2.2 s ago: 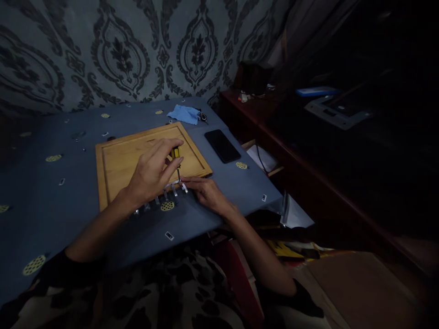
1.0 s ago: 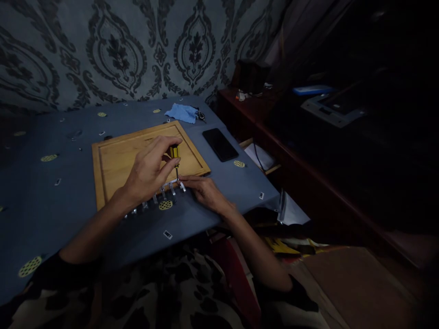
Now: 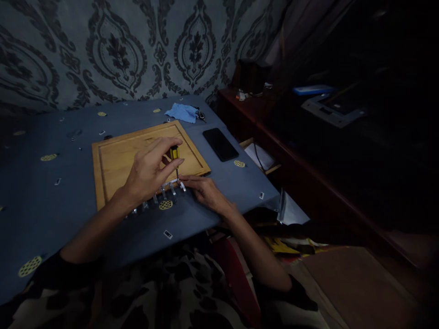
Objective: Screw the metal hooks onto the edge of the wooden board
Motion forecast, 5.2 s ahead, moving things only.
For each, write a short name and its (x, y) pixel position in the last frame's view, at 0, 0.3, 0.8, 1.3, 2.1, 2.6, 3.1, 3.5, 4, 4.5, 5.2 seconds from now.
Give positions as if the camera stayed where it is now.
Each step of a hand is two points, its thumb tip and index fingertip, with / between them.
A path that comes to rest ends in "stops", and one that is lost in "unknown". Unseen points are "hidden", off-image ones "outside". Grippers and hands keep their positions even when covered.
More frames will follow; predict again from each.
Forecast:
left hand: (180, 159)/(183, 144) (178, 158)/(183, 144) (176, 155)/(180, 141) (179, 158)/(185, 145) (172, 152)/(176, 137) (176, 156)/(182, 143) (178, 158)/(185, 145) (178, 158)/(179, 143) (178, 157)/(179, 142) (177, 155)/(177, 140) (179, 150)/(177, 136)

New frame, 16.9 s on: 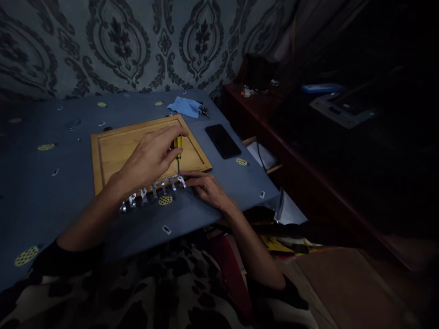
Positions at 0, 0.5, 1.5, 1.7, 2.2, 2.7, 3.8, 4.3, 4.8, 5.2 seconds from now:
yellow and black screwdriver: (179, 153) (177, 153) (179, 152) (180, 154) (179, 154) (172, 144) (177, 152) (181, 158) (177, 154) (179, 152)
left hand: (180, 148)/(188, 137) (181, 147)/(189, 137) (180, 149)/(189, 139) (184, 150)/(190, 140) (181, 149)/(192, 142) (175, 139)/(183, 128) (179, 148)/(189, 138) (185, 153)/(196, 146) (185, 150)/(190, 141) (181, 146)/(190, 136)

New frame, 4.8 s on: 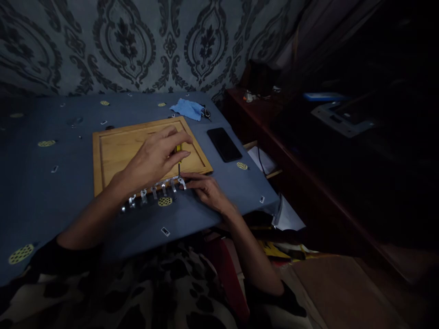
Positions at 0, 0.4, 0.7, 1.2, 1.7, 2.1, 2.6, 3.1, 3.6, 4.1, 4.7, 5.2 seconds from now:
yellow and black screwdriver: (179, 156) (181, 154) (176, 147) (181, 154) (182, 155) (182, 155) (183, 157) (180, 153) (182, 156) (183, 157) (177, 147) (180, 155)
left hand: (187, 152)/(193, 144) (184, 149)/(194, 139) (181, 143)/(187, 132) (187, 149)/(191, 140) (187, 151)/(192, 142) (188, 153)/(193, 140) (183, 153)/(198, 145) (185, 152)/(193, 139) (187, 153)/(195, 142) (186, 153)/(197, 144) (182, 145)/(189, 134) (185, 152)/(191, 140)

